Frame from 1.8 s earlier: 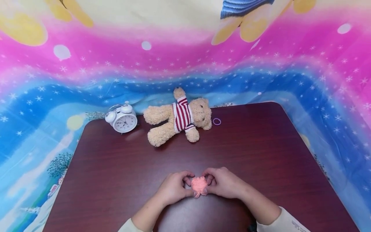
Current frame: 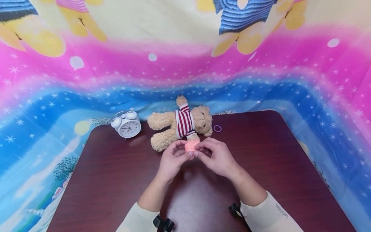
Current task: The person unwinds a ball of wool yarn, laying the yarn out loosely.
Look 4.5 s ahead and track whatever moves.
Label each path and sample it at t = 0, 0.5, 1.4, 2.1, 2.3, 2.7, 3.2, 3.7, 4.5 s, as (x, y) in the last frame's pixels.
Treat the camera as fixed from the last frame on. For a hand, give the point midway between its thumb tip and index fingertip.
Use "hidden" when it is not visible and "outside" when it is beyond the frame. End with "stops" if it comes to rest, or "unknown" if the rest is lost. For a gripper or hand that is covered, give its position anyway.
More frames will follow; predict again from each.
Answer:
pink ball of yarn: (192, 147) (192, 147) (187, 149) (175, 150) (172, 153) (170, 155) (162, 152) (153, 153) (137, 155)
left hand: (187, 148) (188, 149) (180, 148) (168, 148) (167, 150) (166, 150) (159, 148) (149, 149) (133, 150)
right hand: (192, 151) (194, 150) (211, 136) (232, 133) (236, 131) (243, 129) (256, 127) (267, 131) (286, 134)

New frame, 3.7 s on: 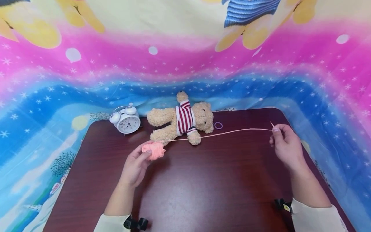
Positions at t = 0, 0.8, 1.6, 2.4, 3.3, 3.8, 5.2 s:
pink ball of yarn: (153, 151) (137, 152) (106, 157) (106, 155) (126, 150) (143, 149) (171, 149)
left hand: (149, 146) (132, 147) (101, 153) (97, 149) (120, 147) (137, 147) (165, 148)
right hand: (270, 129) (289, 133) (298, 140) (283, 149) (258, 144) (229, 142) (183, 146)

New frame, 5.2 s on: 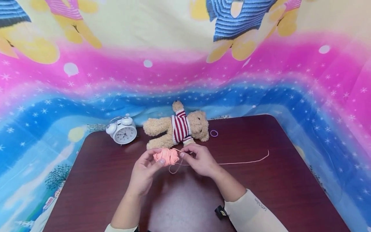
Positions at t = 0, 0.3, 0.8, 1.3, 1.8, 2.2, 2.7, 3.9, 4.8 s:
pink ball of yarn: (166, 157) (160, 156) (152, 155) (144, 156) (136, 157) (129, 159) (119, 161) (110, 162) (128, 160)
left hand: (161, 156) (155, 155) (146, 154) (138, 155) (130, 156) (123, 158) (112, 160) (102, 160) (119, 159)
right hand: (178, 153) (186, 149) (202, 145) (218, 143) (239, 142) (256, 142) (276, 141) (280, 148) (250, 149)

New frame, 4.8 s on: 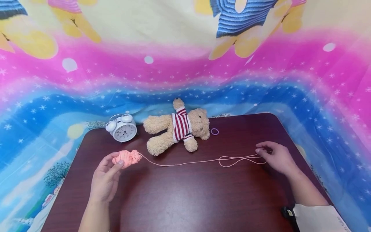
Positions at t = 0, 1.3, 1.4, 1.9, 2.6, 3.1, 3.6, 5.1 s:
pink ball of yarn: (128, 158) (164, 157) (167, 157) (170, 157) (159, 157) (150, 158) (144, 158) (125, 158)
left hand: (119, 157) (156, 156) (159, 156) (163, 155) (151, 156) (143, 157) (137, 157) (118, 156)
right hand: (252, 148) (186, 157) (183, 158) (183, 157) (198, 151) (212, 146) (231, 144) (287, 138)

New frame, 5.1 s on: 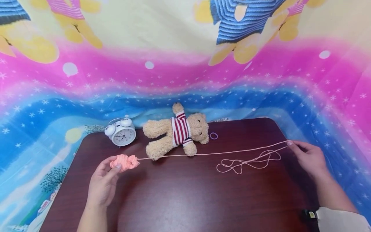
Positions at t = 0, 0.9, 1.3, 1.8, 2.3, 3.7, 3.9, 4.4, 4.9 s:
pink ball of yarn: (125, 162) (119, 163) (124, 163) (130, 162) (140, 163) (171, 160) (171, 159) (168, 161) (161, 161)
left hand: (117, 160) (111, 160) (116, 160) (122, 160) (133, 160) (164, 158) (165, 159) (162, 159) (154, 159)
right hand: (285, 142) (278, 152) (264, 156) (251, 154) (228, 154) (178, 171) (177, 172) (184, 168) (193, 163)

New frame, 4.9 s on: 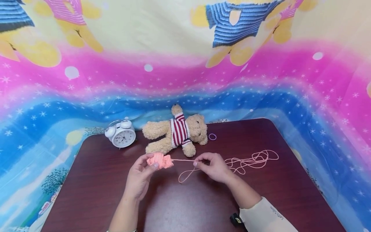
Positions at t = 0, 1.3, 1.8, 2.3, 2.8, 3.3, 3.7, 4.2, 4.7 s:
pink ball of yarn: (160, 161) (142, 161) (134, 162) (129, 162) (121, 162) (114, 163) (117, 163) (124, 162) (130, 161)
left hand: (153, 160) (135, 160) (127, 161) (122, 161) (114, 161) (107, 161) (110, 162) (117, 160) (122, 160)
right hand: (192, 163) (231, 151) (244, 151) (255, 150) (269, 150) (279, 150) (271, 154) (258, 156) (240, 156)

